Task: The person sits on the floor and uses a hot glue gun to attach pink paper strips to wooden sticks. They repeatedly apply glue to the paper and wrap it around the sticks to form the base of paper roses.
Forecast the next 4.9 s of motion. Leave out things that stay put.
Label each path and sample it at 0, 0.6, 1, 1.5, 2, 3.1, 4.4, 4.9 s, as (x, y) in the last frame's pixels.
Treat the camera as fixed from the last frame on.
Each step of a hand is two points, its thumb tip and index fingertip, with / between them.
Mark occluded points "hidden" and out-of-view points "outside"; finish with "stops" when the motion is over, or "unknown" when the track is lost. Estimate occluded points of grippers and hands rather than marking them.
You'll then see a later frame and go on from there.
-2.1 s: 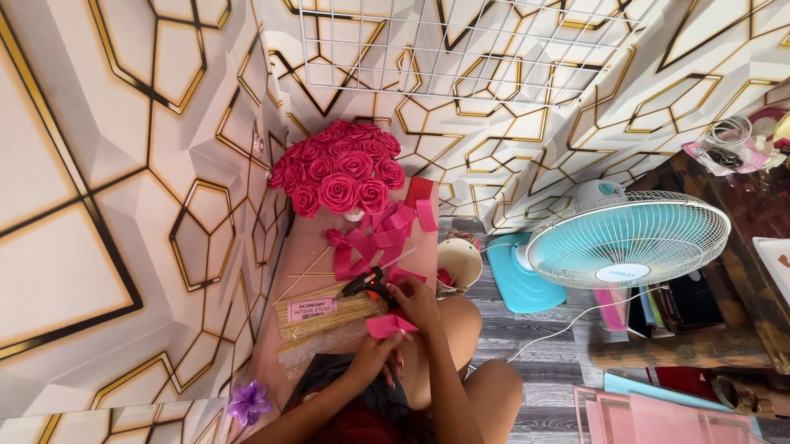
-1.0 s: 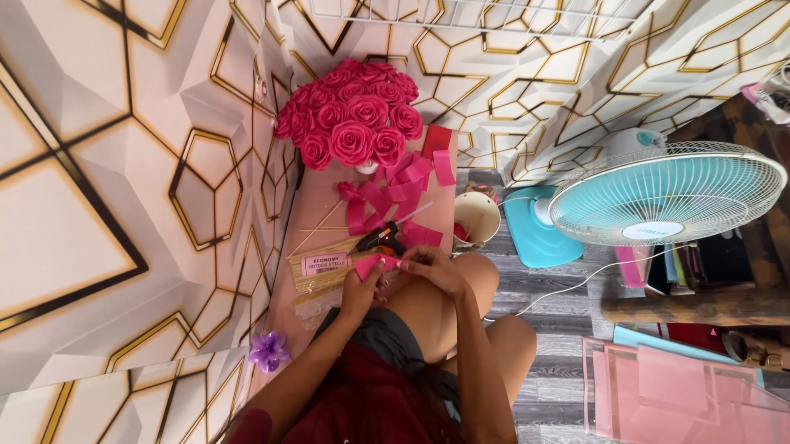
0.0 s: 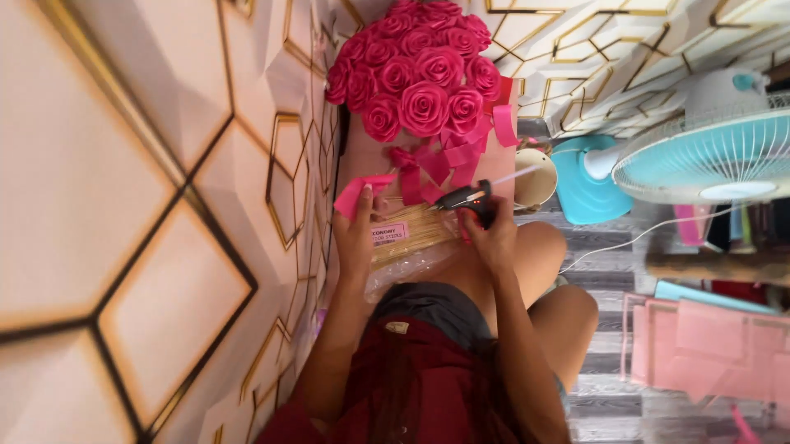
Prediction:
black hot glue gun: (468, 199) (487, 188) (483, 189) (484, 190) (484, 190) (435, 210) (451, 197) (451, 197)
pink ribbon strip: (360, 192) (396, 193) (397, 194) (401, 195) (402, 196) (385, 194) (432, 230) (435, 234)
left hand: (369, 189)/(374, 189) (404, 195)/(407, 196) (410, 199)/(413, 206) (411, 201)/(417, 215) (411, 203)/(415, 219) (395, 193)/(401, 203) (435, 209)/(440, 212) (441, 215)/(443, 215)
right hand: (461, 212)/(486, 201) (481, 205)/(504, 204) (479, 205)/(503, 200) (480, 208)/(503, 201) (480, 208)/(505, 201) (436, 228)/(455, 213) (456, 212)/(448, 210) (451, 217)/(448, 212)

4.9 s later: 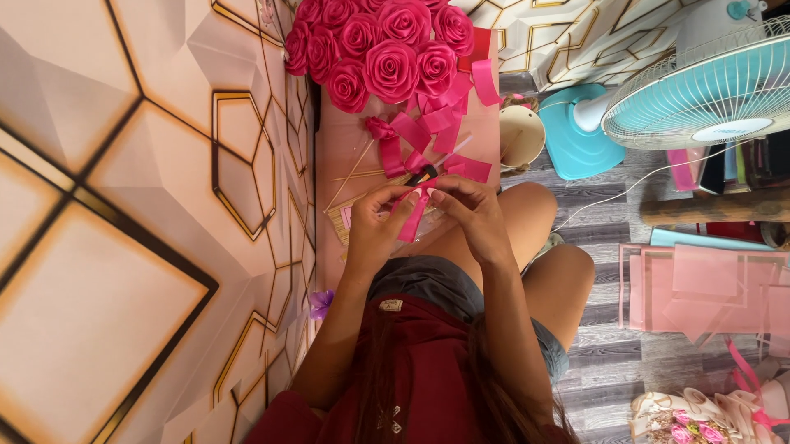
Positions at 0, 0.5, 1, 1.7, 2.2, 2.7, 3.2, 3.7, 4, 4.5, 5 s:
left hand: (419, 193)/(422, 191) (413, 192)/(416, 190) (417, 194)/(420, 192) (418, 195)/(422, 196) (416, 193)/(422, 196) (429, 209)/(426, 198) (429, 209)/(424, 200) (428, 205)/(423, 197) (424, 205)/(421, 197) (432, 210)/(429, 202) (432, 214)/(431, 204)
right hand: (431, 193)/(427, 188) (472, 174)/(459, 186) (427, 190)/(427, 181) (431, 202)/(427, 193) (431, 203)/(426, 195) (432, 202)/(424, 195) (444, 195)/(432, 184) (431, 197)/(427, 188) stops

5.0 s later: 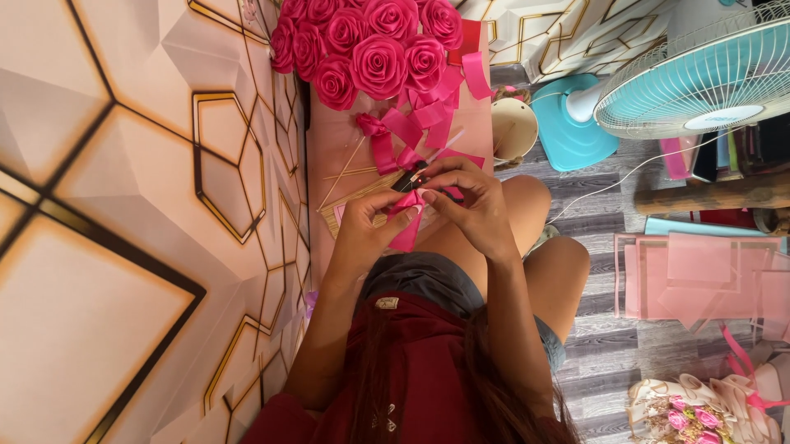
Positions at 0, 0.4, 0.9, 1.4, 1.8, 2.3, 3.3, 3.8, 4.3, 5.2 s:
black hot glue gun: (411, 175) (411, 175) (411, 175) (411, 175) (411, 175) (411, 175) (417, 178) (426, 172) (463, 145) (456, 147)
pink ribbon strip: (406, 217) (407, 218) (403, 217) (404, 208) (399, 197) (403, 177) (369, 177) (365, 173) (387, 180) (392, 184)
left hand: (424, 210)/(423, 199) (432, 219)/(427, 208) (424, 211)/(420, 208) (427, 216)/(423, 212) (419, 205)/(413, 210) (397, 186)/(399, 192) (362, 175)/(358, 172) (358, 173)/(359, 166) (380, 179)/(383, 172) (385, 180)/(391, 177)
right hand: (419, 195)/(420, 186) (419, 196)/(421, 188) (429, 193)/(426, 191) (423, 194)/(426, 189) (426, 200)/(428, 197) (435, 182)/(431, 192) (421, 193)/(437, 175) (425, 187)/(446, 173) (454, 165)/(482, 156) (455, 164)/(484, 151)

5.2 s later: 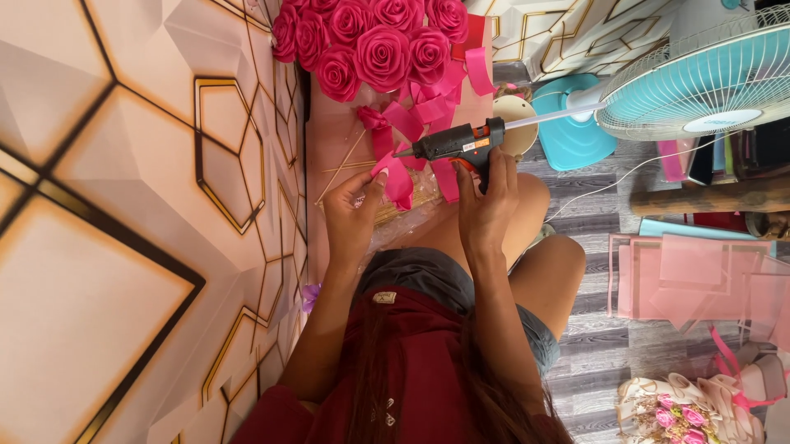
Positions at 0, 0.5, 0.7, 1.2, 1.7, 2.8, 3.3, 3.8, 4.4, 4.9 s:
black hot glue gun: (460, 143) (462, 144) (462, 144) (463, 142) (423, 166) (417, 172) stops
pink ribbon strip: (394, 179) (395, 179) (395, 179) (397, 180) (389, 176) (408, 195) (406, 197) (402, 206) (392, 211) (391, 215)
right hand: (457, 160)/(486, 148) (457, 162)/(487, 148) (457, 162)/(487, 150) (459, 160)/(488, 147) (417, 181)/(437, 164) (421, 190)/(411, 177) (420, 191)/(405, 181) (416, 199)/(401, 190) (403, 206)/(390, 201) (405, 212)/(391, 209)

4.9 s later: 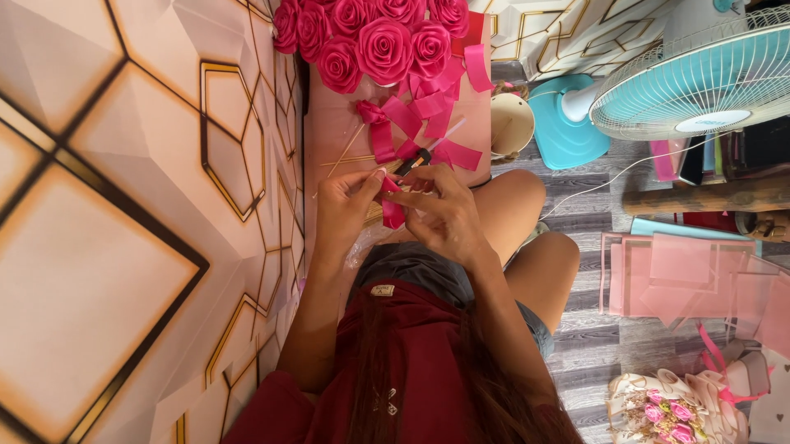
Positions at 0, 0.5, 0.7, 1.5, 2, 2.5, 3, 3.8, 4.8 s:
black hot glue gun: (415, 162) (415, 162) (415, 162) (415, 162) (415, 162) (415, 162) (417, 166) (453, 144) (450, 132)
pink ribbon strip: (391, 205) (400, 201) (406, 203) (410, 200) (421, 184) (414, 175) (383, 169) (384, 168) (415, 176)
left hand: (388, 173)/(397, 174) (394, 173)/(403, 173) (403, 177)/(411, 177) (406, 177)/(411, 177) (418, 176)/(416, 173) (409, 175)/(410, 170) (373, 163)/(377, 158) (377, 163)/(378, 155) (410, 178)/(409, 169)
right hand: (405, 202)/(392, 199) (419, 183)/(416, 162) (409, 190)/(428, 135) (412, 191)/(417, 163) (434, 172)/(434, 159) (422, 159)/(421, 157) (423, 191)/(437, 172) (447, 168)/(467, 153) (431, 158)/(447, 157)

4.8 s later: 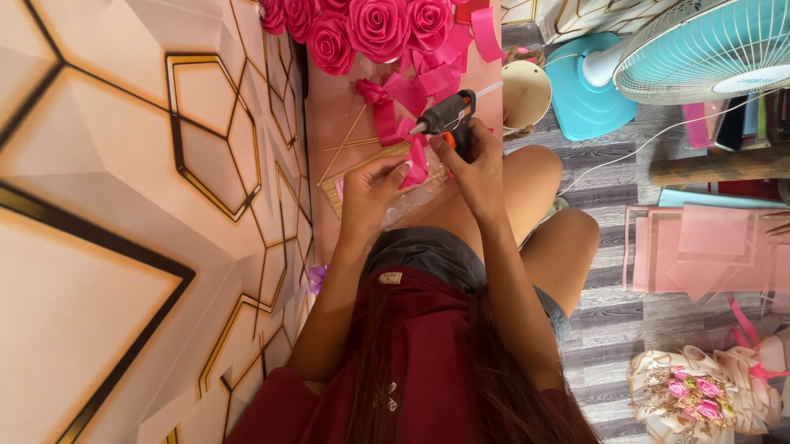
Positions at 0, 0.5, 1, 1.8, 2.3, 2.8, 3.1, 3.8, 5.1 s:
black hot glue gun: (447, 117) (446, 123) (445, 118) (447, 118) (447, 116) (426, 146) (417, 156) hidden hidden
pink ribbon strip: (416, 163) (388, 156) (390, 154) (390, 156) (390, 152) (385, 152) (387, 153) (414, 157) (412, 176)
left hand: (410, 164)/(410, 155) (376, 151)/(376, 138) (380, 152)/(380, 138) (379, 153)/(378, 139) (380, 154)/(380, 140) (379, 156)/(376, 141) (380, 157)/(377, 143) (409, 166)/(405, 146) (408, 167)/(407, 155)
right hand: (434, 142)/(451, 139) (440, 142)/(468, 125) (441, 141)/(471, 119) (444, 140)/(473, 118) (442, 134)/(477, 119) (422, 162)/(444, 144) (423, 167)/(437, 152) (413, 156)/(415, 134) (415, 169)/(412, 149)

